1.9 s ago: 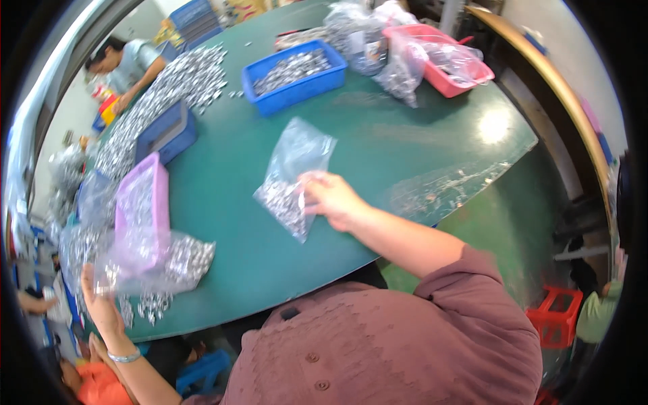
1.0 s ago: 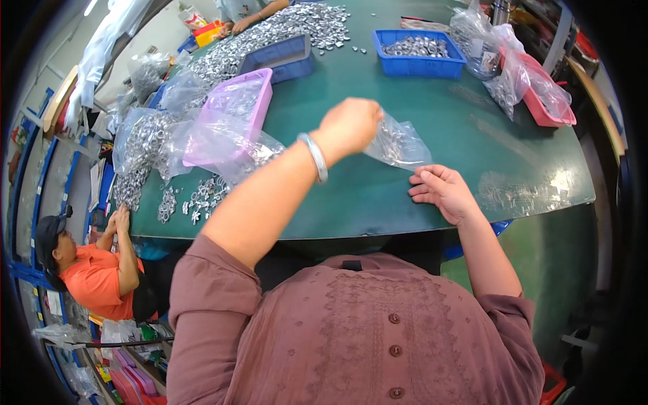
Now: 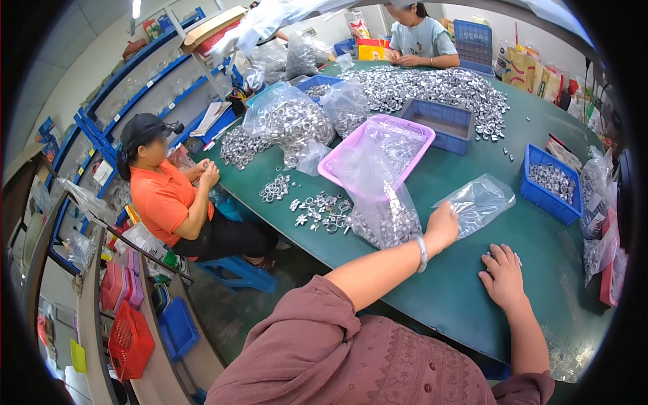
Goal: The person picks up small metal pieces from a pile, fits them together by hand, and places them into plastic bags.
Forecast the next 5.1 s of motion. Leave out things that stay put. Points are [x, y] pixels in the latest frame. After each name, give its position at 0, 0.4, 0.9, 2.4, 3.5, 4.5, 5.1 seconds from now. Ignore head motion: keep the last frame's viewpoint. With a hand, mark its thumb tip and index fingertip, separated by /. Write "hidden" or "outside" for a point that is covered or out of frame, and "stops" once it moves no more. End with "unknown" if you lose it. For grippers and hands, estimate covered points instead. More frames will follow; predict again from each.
small clear plastic bag: [476, 205] [448, 195] [460, 195] stops
pile of small metal clasps: [498, 258] [502, 272] [509, 277] [523, 287] stops
handful of metal clasps: hidden hidden hidden [473, 284] [478, 288] [466, 289] [444, 276]
left hand: [454, 210]/[451, 208] [441, 231]/[427, 218] [439, 251]/[431, 226] [469, 279]/[471, 275] [470, 290]/[479, 284] [470, 280]/[471, 285] [447, 271]/[455, 266]
right hand: [483, 277]/[487, 259] [495, 293]/[505, 265] [508, 288]/[511, 273] [489, 283]/[490, 278] [483, 294]/[501, 267] [476, 288]/[473, 283] [478, 284]/[480, 277]

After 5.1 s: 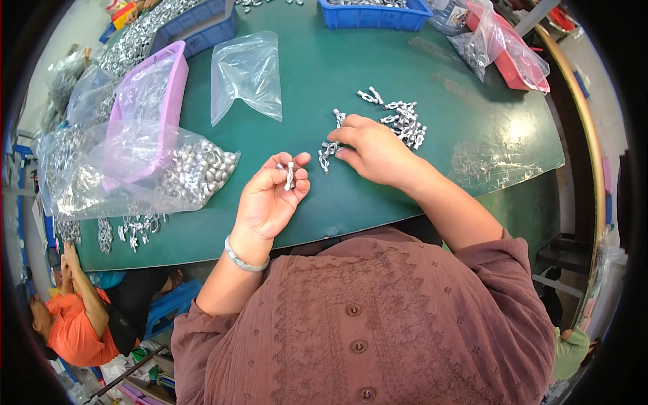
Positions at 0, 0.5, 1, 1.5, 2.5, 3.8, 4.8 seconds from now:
handful of metal clasps: [289, 175] [323, 161] [320, 159] [327, 165] [297, 164] [300, 168] [311, 155]
left hand: [287, 168]/[293, 155] [323, 168]/[311, 154] [331, 165]/[330, 158] [339, 165]/[338, 156] [293, 145]/[306, 147] [298, 144]/[309, 142] [319, 152]/[325, 137]
right hand: [342, 150]/[338, 141] [349, 148]/[351, 143] [353, 158]/[348, 153] [347, 166]/[341, 162] [346, 152]/[349, 146] [345, 130]/[347, 121] [342, 159]/[333, 150]

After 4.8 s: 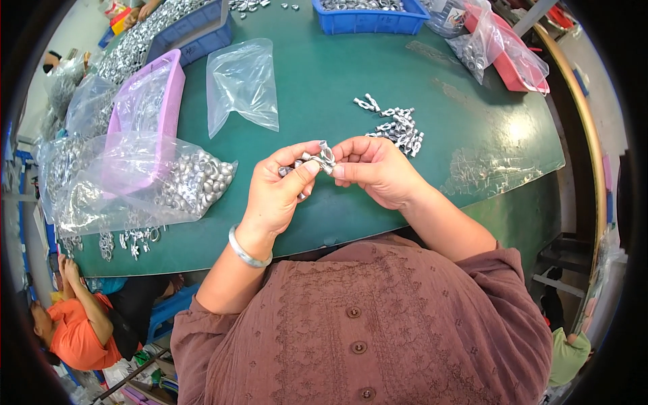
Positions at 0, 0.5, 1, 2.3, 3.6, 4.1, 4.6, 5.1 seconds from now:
small clear plastic bag: [242, 85] [242, 85] [242, 85] [242, 85] [237, 111] [231, 101] stops
handful of metal clasps: [307, 166] [309, 171] [313, 178] [255, 186] [266, 131] [262, 124] stops
handful of metal clasps: hidden hidden hidden hidden hidden hidden [344, 142] [334, 153]
left hand: [315, 163]/[320, 147] [318, 173]/[326, 156] [326, 176]/[331, 160] [243, 158]/[258, 165] [226, 99]/[217, 106] [299, 117]/[300, 108] [326, 132]/[341, 135] [324, 148]/[340, 140]
right hand: [338, 169]/[329, 160] [337, 175]/[331, 164] [337, 178]/[331, 169] [264, 43]/[259, 23] [309, 66]/[295, 56] [364, 114]/[367, 107] [351, 138]/[344, 136] [353, 145]/[340, 144]

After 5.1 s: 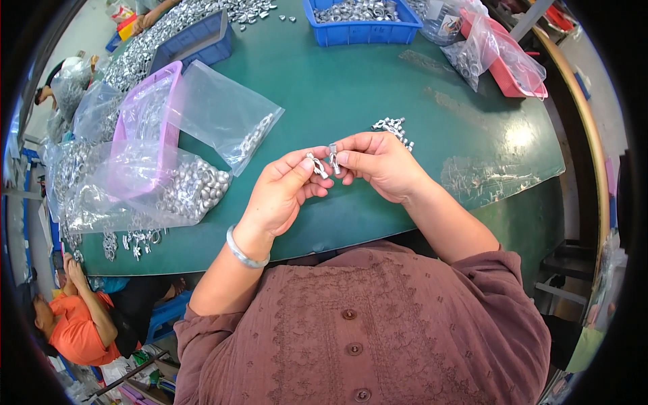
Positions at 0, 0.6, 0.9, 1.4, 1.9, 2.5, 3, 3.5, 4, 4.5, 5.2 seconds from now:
handful of metal clasps: [322, 164] [320, 173] [312, 168] [305, 163] [287, 175] [311, 185] [307, 183] [307, 200] [306, 195] [302, 178] [299, 182]
left hand: [312, 158]/[328, 151] [325, 179]/[328, 163] [306, 162]/[314, 164] [299, 156]/[309, 157] [294, 173]/[297, 161] [319, 179]/[325, 182] [314, 181]/[318, 180] [326, 193]/[325, 183] [327, 187]/[321, 184] [296, 163]/[300, 176] [292, 166]/[300, 174]
right hand: [340, 155]/[328, 154] [337, 172]/[334, 165] [343, 153]/[339, 148] [365, 162]/[362, 148] [338, 180]/[339, 167] [334, 183]/[327, 174] [339, 180]/[336, 170] [337, 186]/[337, 183] [333, 189]/[328, 180] [366, 154]/[361, 145] [317, 174]/[305, 161]

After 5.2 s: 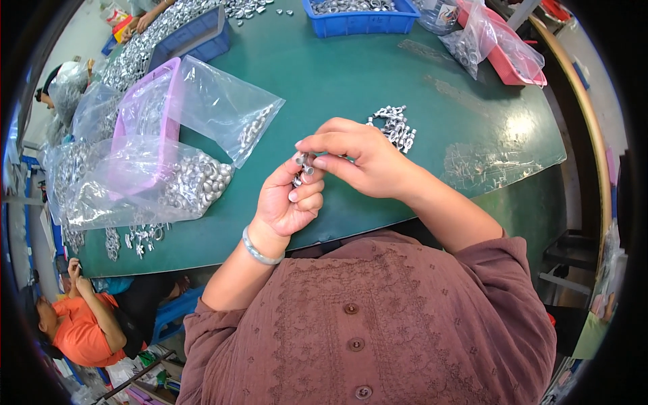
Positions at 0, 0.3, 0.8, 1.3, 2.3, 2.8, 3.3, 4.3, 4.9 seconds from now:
handful of metal clasps: [303, 170] [297, 176] [286, 192] [221, 216] [302, 193] [316, 172] [314, 167] [320, 166] [317, 154]
single metal clasp: [305, 159] [293, 163] [284, 180] [257, 203] [246, 207] stops
left hand: [295, 155]/[304, 163] [292, 162]/[299, 170] [278, 170]/[288, 187] [212, 196]/[222, 200] [334, 189]/[329, 166] [311, 151]/[323, 154] [325, 158]/[329, 159] [333, 156]/[336, 144] [330, 150]/[333, 147]
right hand: [321, 161]/[308, 148] [307, 160]/[299, 155] [301, 178]/[296, 178] [269, 197]/[267, 194] [343, 172]/[344, 167] [359, 158]/[354, 159] [386, 133]/[383, 128] [364, 152]/[363, 145] [387, 154]/[381, 138]

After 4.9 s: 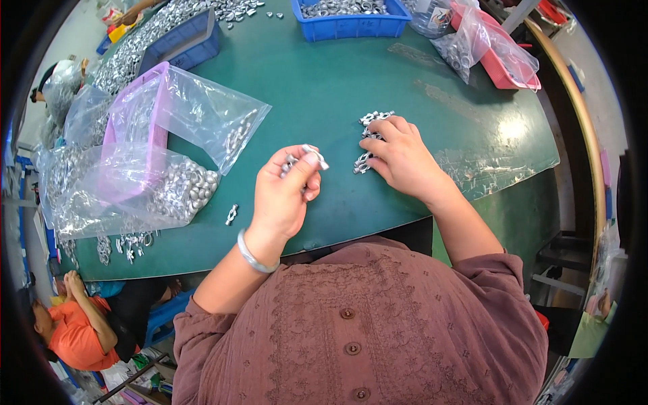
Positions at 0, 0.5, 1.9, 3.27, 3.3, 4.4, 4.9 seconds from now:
handful of metal clasps: [301, 162] [298, 170] [319, 181] [307, 181] [308, 180] [298, 179] [292, 174]
left hand: [314, 158]/[317, 155] [299, 154]/[310, 151] [322, 171]/[330, 179] [324, 177]/[326, 176] [326, 179]/[327, 176] [296, 156]/[306, 162] [291, 155]/[302, 158]
right hand: [374, 160]/[368, 145] [369, 173]/[366, 166] [349, 174]/[339, 168] [343, 181]/[336, 163] [342, 182]/[336, 163] [379, 151]/[375, 141] [392, 140]/[388, 132]

